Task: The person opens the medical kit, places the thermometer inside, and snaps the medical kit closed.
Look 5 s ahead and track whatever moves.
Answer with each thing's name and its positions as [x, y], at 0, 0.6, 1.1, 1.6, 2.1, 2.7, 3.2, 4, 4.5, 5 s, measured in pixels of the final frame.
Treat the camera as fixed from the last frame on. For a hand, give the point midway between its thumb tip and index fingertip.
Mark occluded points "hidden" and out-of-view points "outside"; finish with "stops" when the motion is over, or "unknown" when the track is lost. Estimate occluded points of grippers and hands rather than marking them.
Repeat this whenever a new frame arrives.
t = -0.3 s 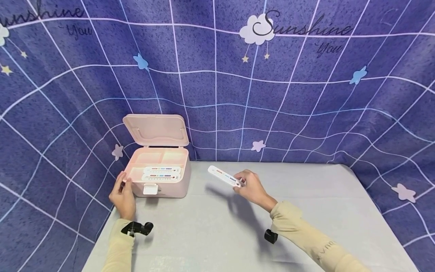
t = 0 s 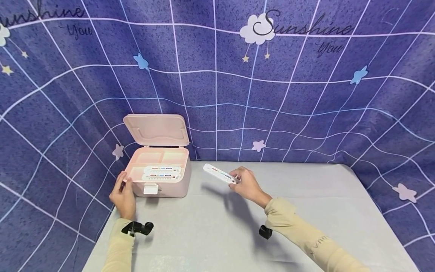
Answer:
white thermometer: [220, 174] [212, 173] [205, 171] [198, 171] [191, 169] [183, 167] [172, 166] [160, 171] stops
right hand: [224, 181] [217, 179] [210, 176] [203, 175] [196, 173] [189, 170] [178, 170] [167, 174] stops

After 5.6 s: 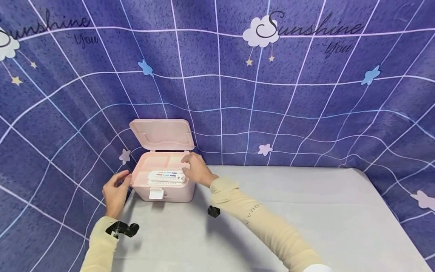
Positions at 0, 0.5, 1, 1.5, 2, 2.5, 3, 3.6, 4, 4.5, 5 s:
left hand: [124, 172] [119, 154] [114, 132] [122, 132] [122, 135] [124, 141] [124, 145] [124, 153] [124, 156] [125, 160] [124, 164]
right hand: [178, 165] [184, 145] [181, 128] [177, 130] [175, 139] [175, 146] [176, 147] [175, 152] [175, 155] [176, 159] [176, 163]

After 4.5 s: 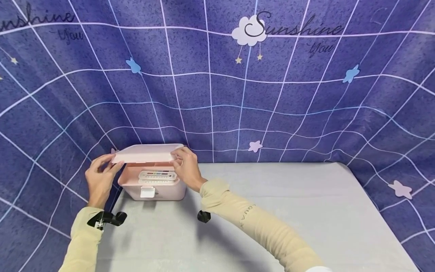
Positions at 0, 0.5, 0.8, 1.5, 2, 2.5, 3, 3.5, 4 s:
left hand: [114, 159] [113, 163] [114, 166] [116, 172] [117, 175] [118, 177] [120, 180] [121, 180] [120, 184]
right hand: [168, 157] [167, 161] [169, 164] [167, 170] [167, 173] [168, 176] stops

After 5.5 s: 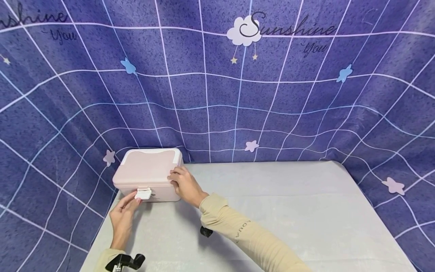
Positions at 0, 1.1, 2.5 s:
left hand: [131, 196] [133, 190] [139, 187]

